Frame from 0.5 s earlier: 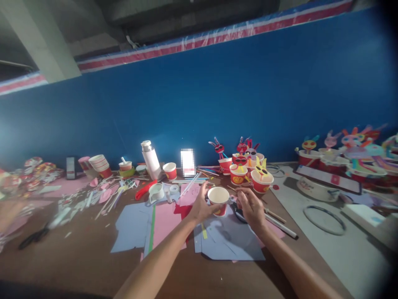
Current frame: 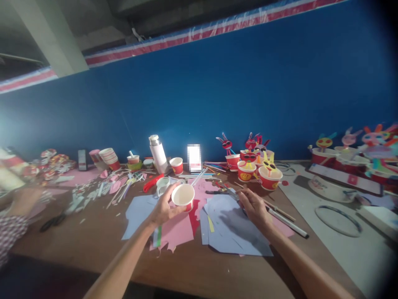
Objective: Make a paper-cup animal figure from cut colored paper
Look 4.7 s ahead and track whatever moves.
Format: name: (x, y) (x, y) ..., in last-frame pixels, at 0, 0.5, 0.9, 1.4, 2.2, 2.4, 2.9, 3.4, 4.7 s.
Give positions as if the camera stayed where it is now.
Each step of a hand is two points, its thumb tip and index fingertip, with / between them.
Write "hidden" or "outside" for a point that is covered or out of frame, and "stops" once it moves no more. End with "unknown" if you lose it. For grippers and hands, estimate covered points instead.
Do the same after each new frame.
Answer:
red paper cup with yellow logo: (183, 199) (189, 210) (188, 205) stops
paper cup with yellow bunny figure: (270, 177) (270, 177) (270, 177) (270, 177) (270, 177) (270, 177) (270, 177) (289, 169) hidden
left hand: (186, 206)/(180, 182) (187, 222)/(186, 194) (188, 216)/(185, 188) (178, 201)/(176, 186) (161, 197)/(163, 203) (161, 197)/(163, 205) (163, 196)/(164, 205) stops
right hand: (239, 193)/(237, 196) (233, 199)/(233, 204) (233, 200)/(232, 205) (233, 199)/(231, 203) (228, 205)/(227, 208) (238, 194)/(238, 194) (271, 180)/(272, 179) (298, 171)/(298, 174) unknown

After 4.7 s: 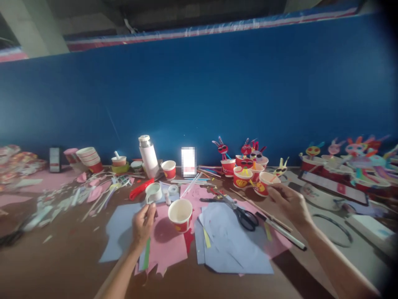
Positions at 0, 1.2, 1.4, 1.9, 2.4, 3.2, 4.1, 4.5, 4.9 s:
red paper cup with yellow logo: (181, 215) (181, 215) (181, 215) (181, 215) (182, 216) (135, 218) (138, 216) stops
red paper scrap: (189, 238) (189, 238) (189, 238) (189, 238) (189, 238) (189, 238) (188, 260) (191, 264) (192, 265)
left hand: (154, 207)/(154, 218) (159, 214)/(160, 224) (154, 199)/(155, 205) (152, 190)/(152, 201) (185, 226)/(177, 191) (139, 220)/(129, 196) (132, 235)/(124, 213) (178, 277)/(179, 246) (177, 277)/(180, 252)

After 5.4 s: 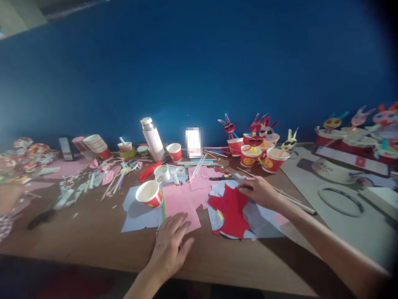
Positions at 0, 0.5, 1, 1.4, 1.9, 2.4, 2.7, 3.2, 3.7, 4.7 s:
red paper scrap: (230, 211) (233, 187) (229, 189) (226, 190) (234, 199) (231, 196) (232, 201) (233, 206) (229, 202) (231, 198)
small white tape roll: (181, 172) (181, 172) (181, 172) (181, 172) (181, 172) (181, 172) (181, 172) (181, 172) (181, 172) (188, 169)
left hand: (190, 237)/(193, 224) (218, 199)/(216, 187) (208, 193)/(206, 190) (207, 191)/(205, 189) (214, 203)/(217, 198) (208, 194)/(212, 194) (203, 192)/(205, 198) (200, 187)/(201, 194) (227, 228)/(225, 221) (220, 224)/(220, 221)
right hand: (240, 188)/(238, 191) (248, 183)/(248, 190) (245, 186)/(247, 194) (282, 165)/(281, 167) (245, 193)/(245, 199) (244, 192)/(245, 198) (243, 195)/(246, 202) (251, 196)/(254, 195) (238, 211)/(232, 208) (194, 172)/(193, 170)

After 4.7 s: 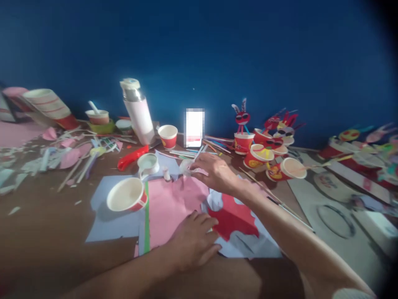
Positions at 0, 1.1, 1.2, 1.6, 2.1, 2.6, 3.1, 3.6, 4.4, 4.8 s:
small white tape roll: (186, 167) (224, 224) stops
left hand: (220, 247)/(219, 239) (205, 212)/(210, 216) (206, 213)/(211, 217) (215, 227)/(223, 219) (220, 242)/(228, 233) (222, 245)/(232, 233) (206, 214)/(216, 211) (237, 268)/(237, 231) (235, 275)/(237, 231) (236, 272)/(239, 229)
right hand: (194, 175)/(193, 172) (231, 234)/(226, 231) (231, 233)/(226, 231) (231, 232)/(228, 234) (250, 230)/(241, 226) (251, 238)/(239, 231) (238, 240)/(226, 230) (239, 241)/(228, 234) (269, 226)/(258, 217) (293, 207)/(286, 206)

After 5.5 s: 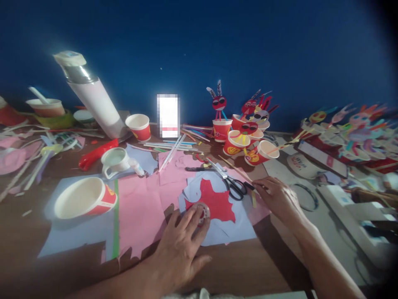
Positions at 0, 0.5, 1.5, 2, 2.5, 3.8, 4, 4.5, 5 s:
black gel pen: (200, 169) (200, 169) (209, 178) (210, 204) (206, 233) (268, 195) (259, 189) (248, 184) (238, 185)
clear pen cap with black clip: hidden hidden hidden hidden hidden hidden (181, 183) (179, 173) (179, 173)
left hand: (206, 257)/(213, 219) (207, 254)/(212, 219) (204, 246)/(210, 218) (203, 242)/(208, 223) (192, 236)/(184, 251) (166, 248)/(162, 275) (172, 188)/(178, 191) (212, 251)/(213, 220) (209, 249)/(208, 225)
right hand: (256, 185)/(252, 184) (208, 171)/(204, 170) (212, 183)/(207, 185) (214, 210)/(206, 206) (213, 237)/(206, 231) (277, 201)/(268, 188) (255, 198)/(249, 179) (249, 193)/(245, 183) (237, 188)/(225, 186)

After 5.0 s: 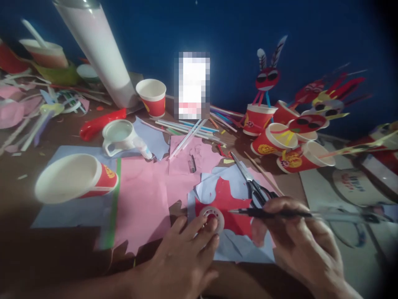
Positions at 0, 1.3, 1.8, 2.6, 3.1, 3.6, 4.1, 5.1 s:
black gel pen: (292, 214) (213, 184) (236, 186) (265, 247) (260, 282) outside (230, 291) (268, 253)
left hand: (220, 274)/(221, 240) (216, 250)/(219, 235) (216, 255)/(219, 235) (206, 244)/(221, 233) (200, 235)/(222, 222) (199, 237)/(221, 222) (196, 236)/(220, 223) (208, 248)/(220, 234)
right hand: (291, 221)/(270, 211) (204, 191)/(207, 197) (223, 190)/(222, 194) (242, 234)/(239, 235) (237, 255)/(235, 260) (224, 268)/(224, 272) (214, 262)/(211, 262) (245, 241)/(243, 242)

